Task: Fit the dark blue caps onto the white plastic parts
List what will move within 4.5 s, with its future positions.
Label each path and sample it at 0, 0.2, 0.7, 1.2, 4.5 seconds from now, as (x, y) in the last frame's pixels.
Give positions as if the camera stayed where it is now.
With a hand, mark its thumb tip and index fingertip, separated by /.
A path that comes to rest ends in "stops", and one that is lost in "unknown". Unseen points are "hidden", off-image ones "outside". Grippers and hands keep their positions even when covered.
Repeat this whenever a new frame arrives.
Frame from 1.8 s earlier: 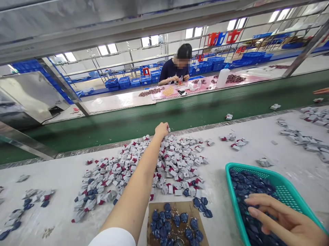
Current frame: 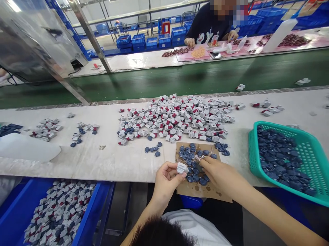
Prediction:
white plastic part: (182, 168) (184, 170) (187, 172) (192, 179) hidden
dark blue cap: hidden (201, 164) (198, 170) (198, 176) hidden
white plastic part: (241, 87) (241, 87) (241, 87) (241, 87) (158, 189)
left hand: (189, 173)/(180, 170) (190, 175)/(181, 173) (196, 179)/(185, 174) (198, 187)/(189, 178) (182, 177)/(176, 171)
right hand: (208, 166)/(204, 170) (205, 166)/(202, 164) (205, 173)/(203, 171) (204, 178)/(204, 185) (205, 172)/(207, 165)

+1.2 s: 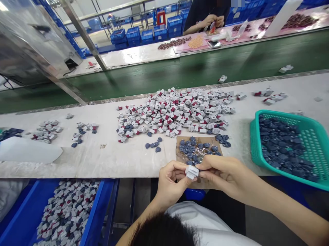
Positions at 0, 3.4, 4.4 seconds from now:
white plastic part: (223, 79) (170, 169) (194, 171)
left hand: (198, 179)/(189, 172) (181, 171)/(175, 165) (198, 174)/(190, 169)
right hand: (203, 171)/(204, 178) (204, 164)/(206, 157) (203, 170)/(204, 176)

